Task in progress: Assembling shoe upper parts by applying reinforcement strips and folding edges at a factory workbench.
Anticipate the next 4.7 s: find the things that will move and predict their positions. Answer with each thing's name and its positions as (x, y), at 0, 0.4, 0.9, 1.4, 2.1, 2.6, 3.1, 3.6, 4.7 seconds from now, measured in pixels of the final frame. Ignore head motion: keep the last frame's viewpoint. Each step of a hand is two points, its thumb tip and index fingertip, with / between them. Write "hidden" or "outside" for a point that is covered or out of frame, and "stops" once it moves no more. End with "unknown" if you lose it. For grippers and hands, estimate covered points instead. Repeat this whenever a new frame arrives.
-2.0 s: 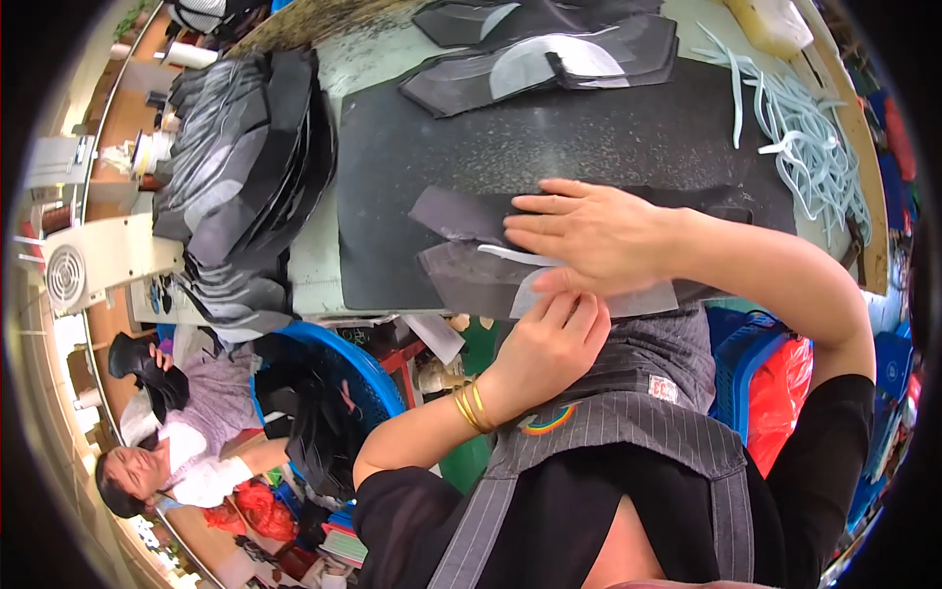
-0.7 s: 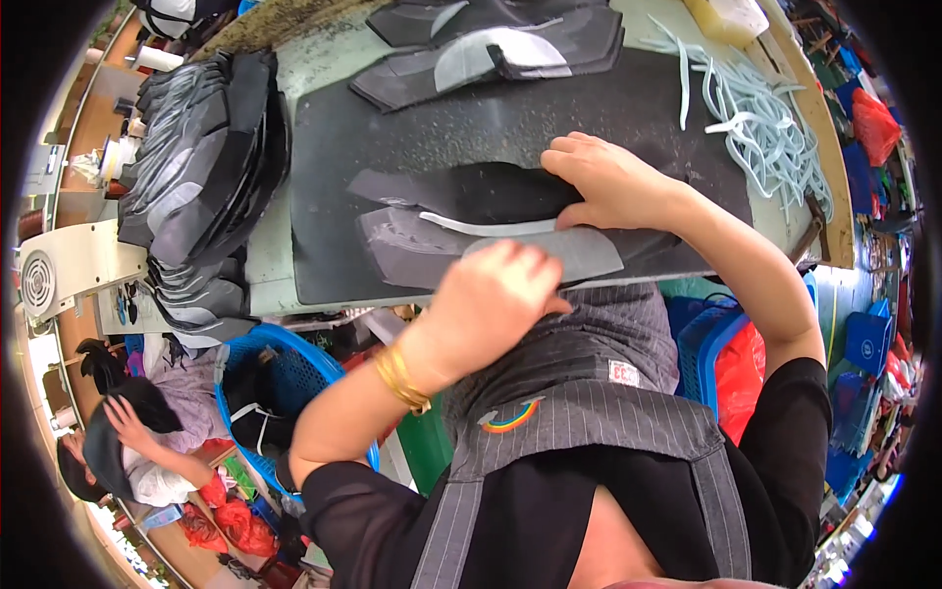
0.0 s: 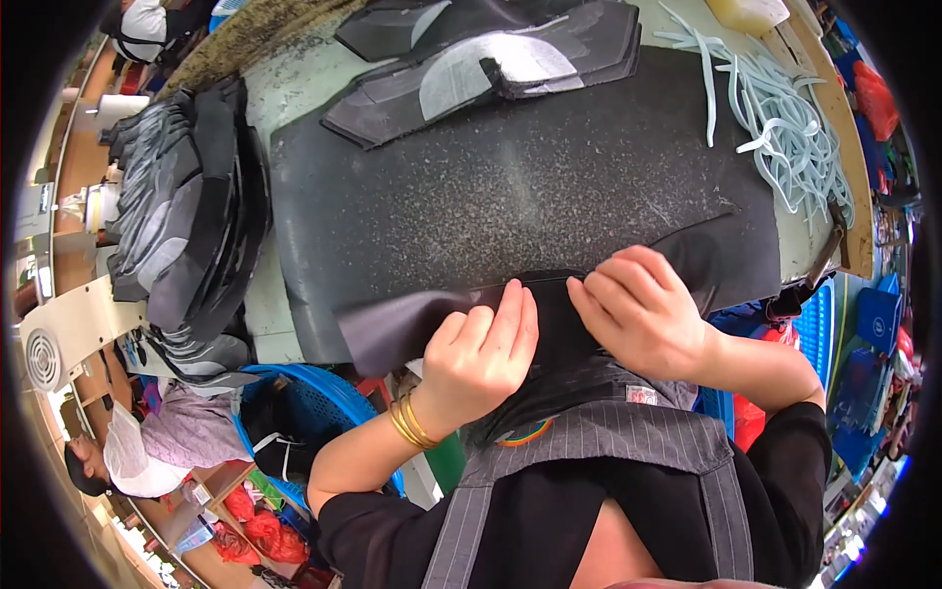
black and grey shoe upper: (545, 312) (541, 304) (554, 310) (570, 327) (583, 343) (573, 324) (565, 322) (584, 323) (526, 334)
left hand: (505, 328)/(519, 293) (514, 347)/(527, 317) (538, 361)/(542, 336) (602, 330)/(623, 289) (621, 255)/(605, 253) (622, 318)/(643, 280) (635, 331)/(670, 279) (553, 368)/(577, 340) (462, 331)/(463, 315)
right hand: (601, 321)/(578, 284) (594, 348)/(570, 318) (610, 355)/(582, 325) (688, 261)/(685, 222) (625, 323)/(636, 275) (679, 266)/(675, 256) (684, 234)/(698, 218) (633, 375)/(617, 302) (519, 345)/(509, 327)

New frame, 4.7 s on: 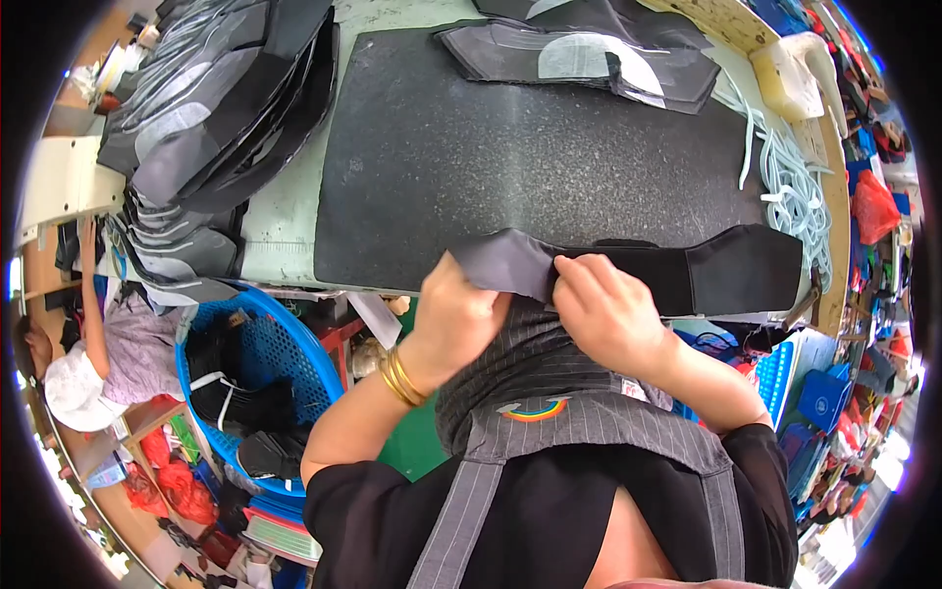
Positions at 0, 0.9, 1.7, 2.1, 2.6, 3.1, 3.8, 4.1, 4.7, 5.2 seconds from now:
black and grey shoe upper: (626, 275) (618, 287) (613, 284) (615, 289) (609, 274) (278, 49) (272, 87) stops
black and grey shoe upper: (586, 62) (586, 62) (586, 62) (586, 62) (586, 62) (586, 62) (625, 103) (598, 224) (613, 244) (617, 252)
pale blue reinforcement strip: (749, 130) (749, 130) (749, 130) (749, 130) (749, 130) (749, 134) (711, 159) (802, 214) (610, 306) (595, 286)
left hand: (508, 284)/(520, 265) (474, 244)/(510, 218) (471, 235)/(498, 211) (451, 273)/(472, 245) (563, 329)/(579, 305) (366, 83)/(354, 48) (600, 119)/(628, 102) (586, 283)/(595, 270) (527, 328)/(544, 290) (515, 330)/(526, 292)
right hand: (564, 308)/(563, 286) (545, 307)/(543, 268) (517, 312)/(509, 227) (545, 315)/(540, 254) (608, 325)/(608, 311) (736, 172)/(745, 179) (719, 202)/(724, 190) (803, 249)/(799, 226) (566, 292)/(573, 283) (556, 287)/(567, 277)

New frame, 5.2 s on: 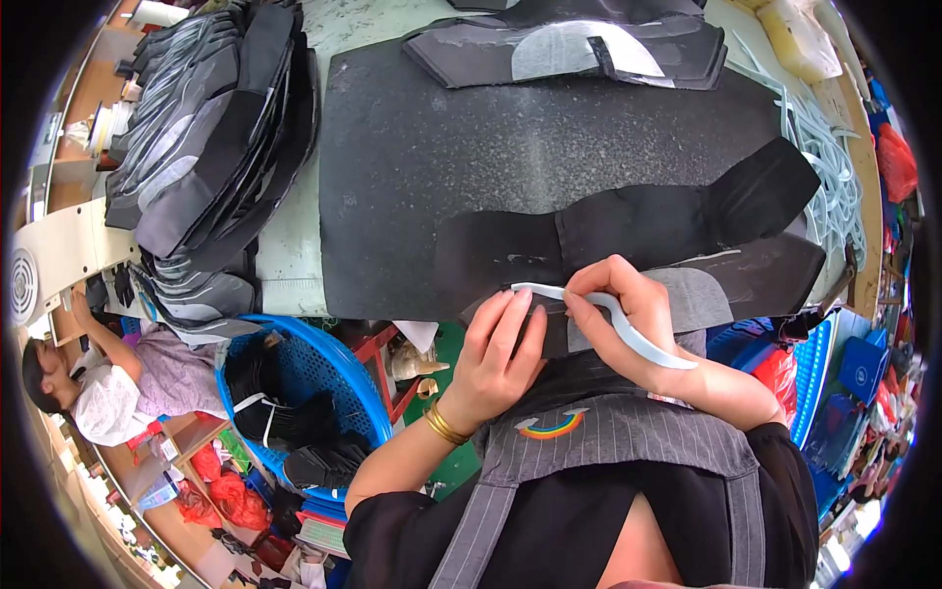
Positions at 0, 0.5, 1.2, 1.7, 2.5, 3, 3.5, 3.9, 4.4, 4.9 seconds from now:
black and grey shoe upper: (633, 258) (616, 256) (611, 254) (610, 260) (634, 276) (632, 285) (625, 279) (634, 296) (609, 294) (612, 290)
pale blue reinforcement strip: (606, 305) (617, 270) (644, 266) (633, 268) hidden hidden hidden hidden hidden (722, 273)
left hand: (533, 344)/(538, 309) (577, 357)/(570, 292) (639, 356)/(645, 272) (659, 332)/(673, 274) (595, 248)/(592, 242) (585, 298)/(602, 264) (604, 308)/(609, 296) (618, 346)/(621, 316) (666, 323)/(693, 285) (701, 262)/(686, 257)
right hand: (568, 303)/(578, 293) (645, 277)/(650, 268) (690, 257)/(693, 245) (706, 239)/(712, 232) (663, 315)/(662, 299) (668, 314)/(658, 280) (653, 342)/(639, 316) (670, 338)/(666, 301) (731, 291)/(732, 258) (703, 313)/(714, 285)

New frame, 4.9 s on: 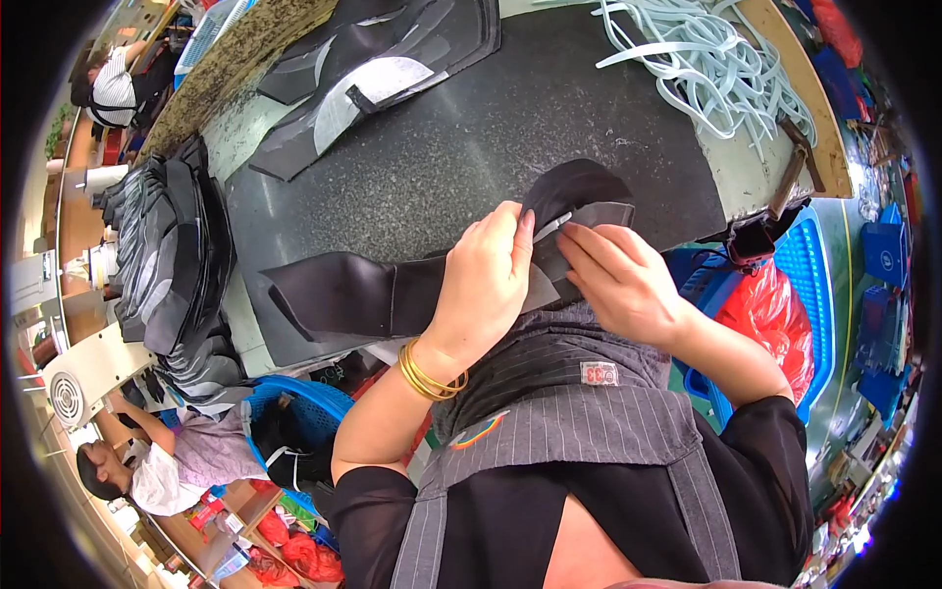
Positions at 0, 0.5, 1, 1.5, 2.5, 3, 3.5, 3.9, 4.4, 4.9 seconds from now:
black and grey shoe upper: (442, 287) (467, 289) (476, 287) (467, 294) (484, 270) (485, 282) (485, 293) (488, 290) (478, 292) (467, 290)
left hand: (527, 225)/(517, 226) (546, 289)/(560, 247) (552, 296)/(563, 239) (573, 288)/(587, 234) (361, 306)/(351, 267) (359, 297)/(363, 275) (350, 285)/(353, 258) (351, 291)/(355, 270) (345, 288)/(354, 267) (337, 285)/(347, 264)
right hand: (576, 272)/(566, 240) (594, 193)/(601, 182) (584, 195)/(598, 166) (589, 249)/(589, 204) (442, 322)/(411, 280) (428, 313)/(401, 275) (416, 314)/(388, 268) (418, 334)/(373, 276) (420, 327)/(376, 272) (404, 333)/(364, 272)

